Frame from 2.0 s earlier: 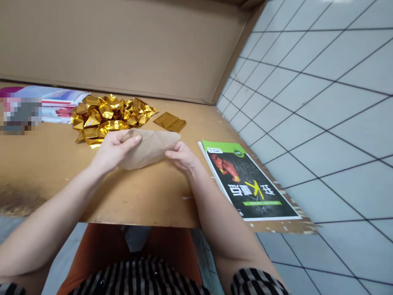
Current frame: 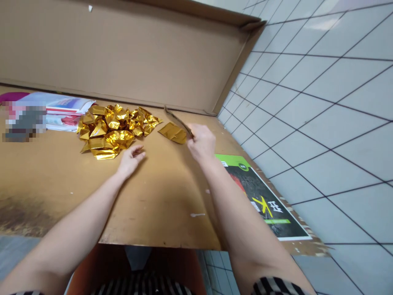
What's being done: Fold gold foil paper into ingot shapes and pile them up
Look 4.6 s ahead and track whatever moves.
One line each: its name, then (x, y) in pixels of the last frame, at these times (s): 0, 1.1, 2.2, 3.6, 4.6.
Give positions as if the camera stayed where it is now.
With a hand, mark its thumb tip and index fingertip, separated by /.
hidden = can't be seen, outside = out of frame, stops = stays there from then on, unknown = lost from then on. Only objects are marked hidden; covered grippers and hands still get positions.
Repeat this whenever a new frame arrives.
stack of large gold foil sheets: (180, 123) (177, 132) (177, 136) stops
single creased gold foil sheet: hidden hidden (172, 130) (158, 160) (156, 164)
left hand: (145, 153)/(143, 147) (149, 155)/(150, 155) (149, 149)/(146, 152) (151, 155)/(146, 152) (145, 166)/(142, 166)
right hand: (187, 133)/(178, 127) (173, 142)/(173, 143) (179, 137)/(177, 139) (170, 155)/(171, 159) (165, 167)/(176, 174)

